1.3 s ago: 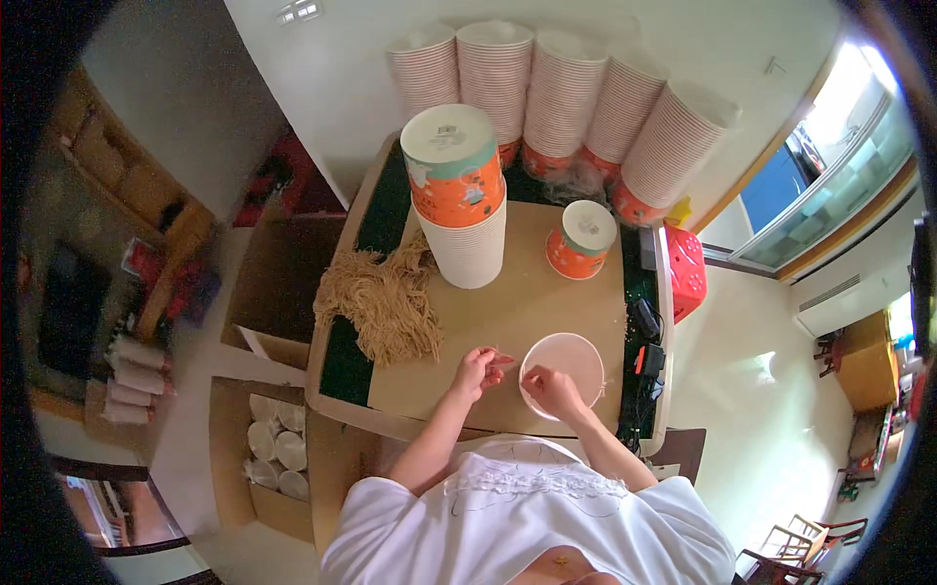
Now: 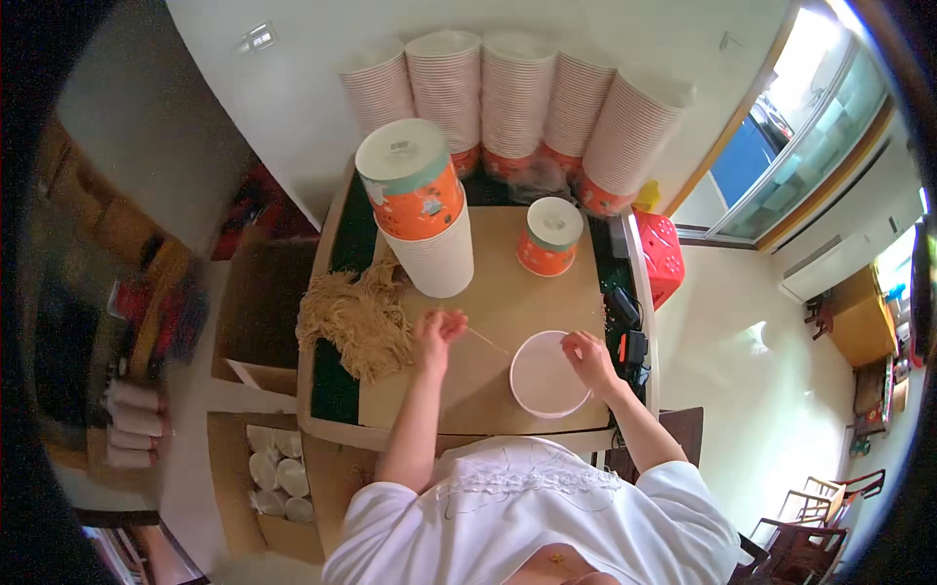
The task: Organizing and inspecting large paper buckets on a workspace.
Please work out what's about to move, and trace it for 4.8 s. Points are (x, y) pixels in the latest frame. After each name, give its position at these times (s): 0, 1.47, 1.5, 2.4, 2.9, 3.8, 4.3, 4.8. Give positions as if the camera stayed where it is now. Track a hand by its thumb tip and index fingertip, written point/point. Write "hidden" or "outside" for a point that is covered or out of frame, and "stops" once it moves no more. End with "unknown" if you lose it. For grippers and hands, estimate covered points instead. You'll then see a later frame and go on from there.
orange printed paper bucket: (550, 374) (518, 384) (518, 386) (501, 401) (483, 406) (507, 406) (509, 405) (514, 405)
piece of jute twine: (485, 339) (510, 340) (509, 346) (513, 367) (501, 356) (493, 359) (496, 358) (508, 351)
left hand: (436, 314)/(440, 312) (508, 353)/(510, 356) (509, 363)/(509, 367) (526, 395)/(523, 396) (496, 358)/(492, 350) (482, 367)/(480, 366) (487, 353)/(486, 355) (508, 357)/(511, 355)
right hand: (567, 348)/(565, 344) (514, 324)/(513, 324) (517, 327)/(516, 327) (511, 353)/(515, 355) (509, 359)/(509, 364) (504, 358)/(507, 359) (509, 359)/(511, 359) (509, 342)/(512, 347)

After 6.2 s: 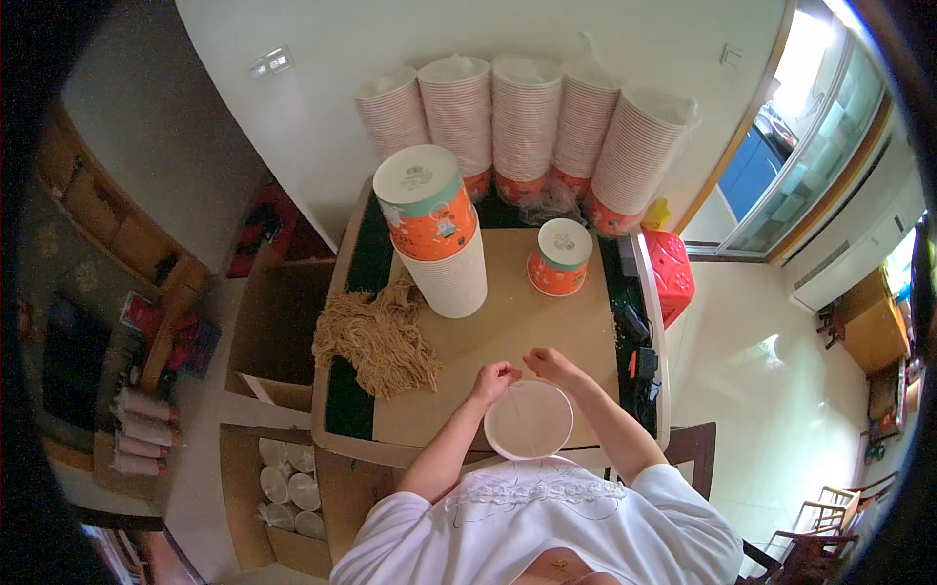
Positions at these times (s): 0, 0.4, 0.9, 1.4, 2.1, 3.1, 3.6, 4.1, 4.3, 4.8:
piece of jute twine: (517, 389) (502, 380) (519, 379) (517, 375) (520, 383) (515, 380) (519, 374) stops
left hand: (520, 372)/(518, 376) (494, 370)/(490, 373) (517, 385)/(514, 379) (511, 379)/(511, 378) (507, 387)/(509, 388) (510, 386)/(510, 384) (517, 373)/(516, 373) (510, 366)/(514, 369) stops
right hand: (524, 357)/(531, 368) (526, 370)/(530, 370) stops

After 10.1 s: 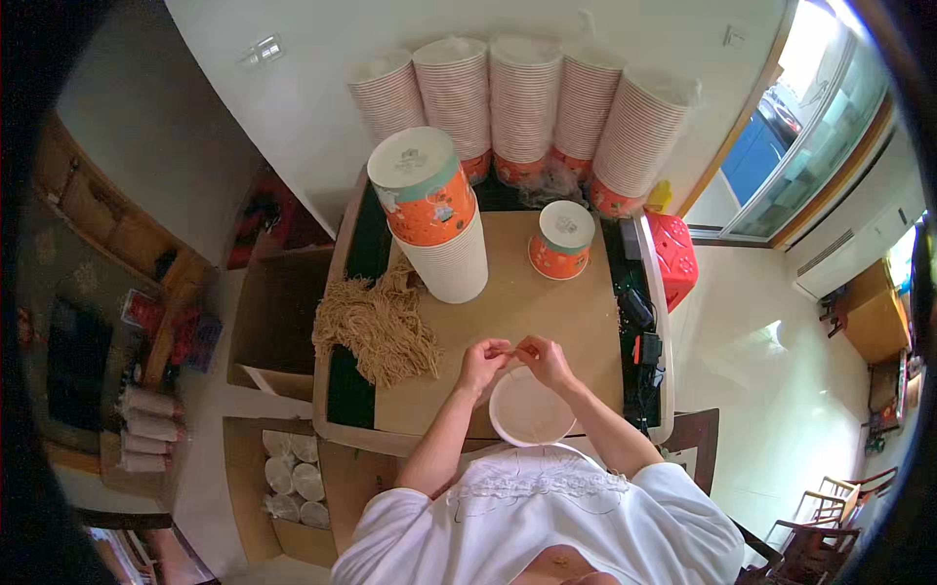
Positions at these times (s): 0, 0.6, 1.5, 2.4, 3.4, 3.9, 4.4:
piece of jute twine: (512, 354) (515, 361) (522, 372) (525, 356) (518, 368) stops
left hand: (507, 355)/(509, 345) (507, 342)/(505, 342) (511, 348)/(514, 347) (518, 342)/(513, 342) (515, 348)/(513, 348) (520, 350)/(521, 353) (524, 355)/(520, 361)

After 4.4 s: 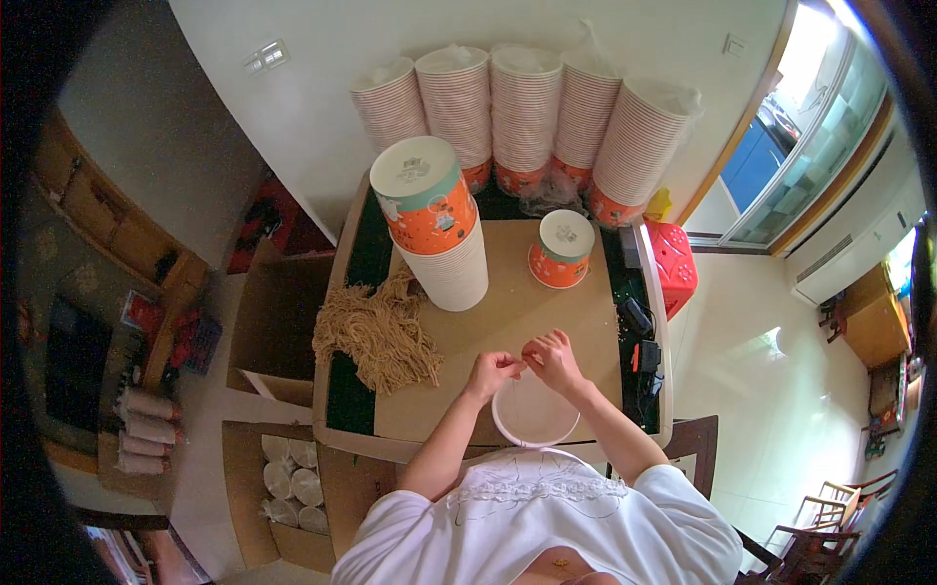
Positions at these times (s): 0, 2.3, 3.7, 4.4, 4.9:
orange printed paper bucket: (536, 407) (532, 413) (528, 412) (519, 415) (518, 412)
piece of jute twine: (521, 371) (535, 361) (535, 358) (532, 361) (552, 378)
left hand: (523, 363)/(519, 369) (524, 350)/(524, 353) (539, 351)/(537, 345) (530, 348)/(528, 347) (499, 386)/(494, 378)
right hand: (527, 359)/(528, 355) (535, 359)/(537, 366) (539, 365)/(540, 373) (548, 381)/(551, 387) (556, 373)/(553, 370)

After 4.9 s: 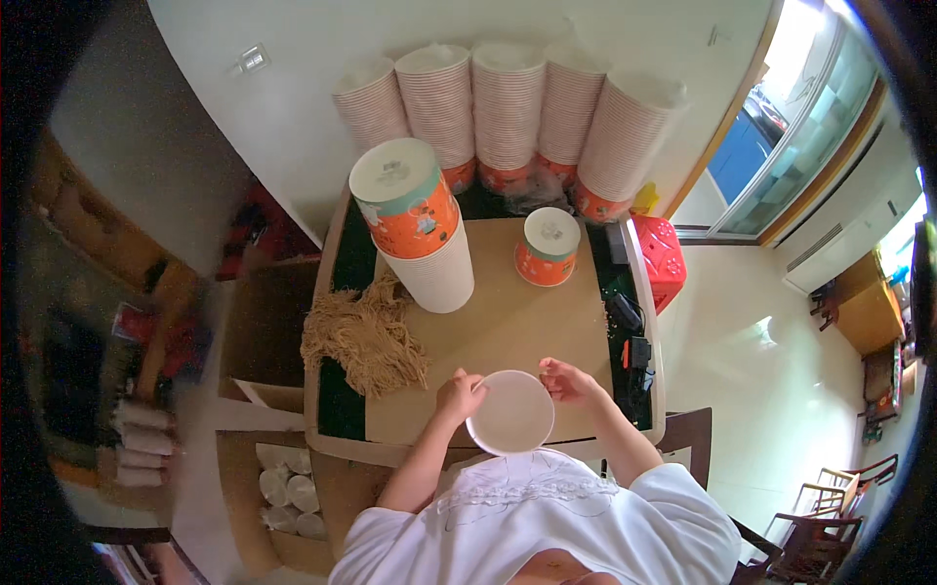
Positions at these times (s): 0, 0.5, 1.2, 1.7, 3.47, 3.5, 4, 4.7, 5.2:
orange printed paper bucket: (509, 412) (525, 387) (545, 359) (532, 346) (497, 326) (496, 322) (499, 312) (502, 320) (574, 243)
piece of jute twine: (543, 377) (541, 370) (535, 355) (531, 347) (530, 337) (535, 338) (541, 349) hidden hidden
left hand: (490, 386)/(485, 379) (518, 393)/(526, 377) (482, 372)/(478, 360) (483, 356)/(481, 369) (503, 345)/(502, 328) (506, 346)/(505, 331) (518, 367)/(520, 353) (515, 382)/(530, 359) (485, 369)/(482, 350)
right hand: (547, 372)/(545, 370) (562, 358)/(547, 332) (595, 349)/(592, 327) (570, 328)/(575, 305) (552, 334)/(555, 325) (554, 329)/(559, 318) (572, 317)/(563, 312) (565, 322)/(561, 303) (638, 258)/(631, 242)

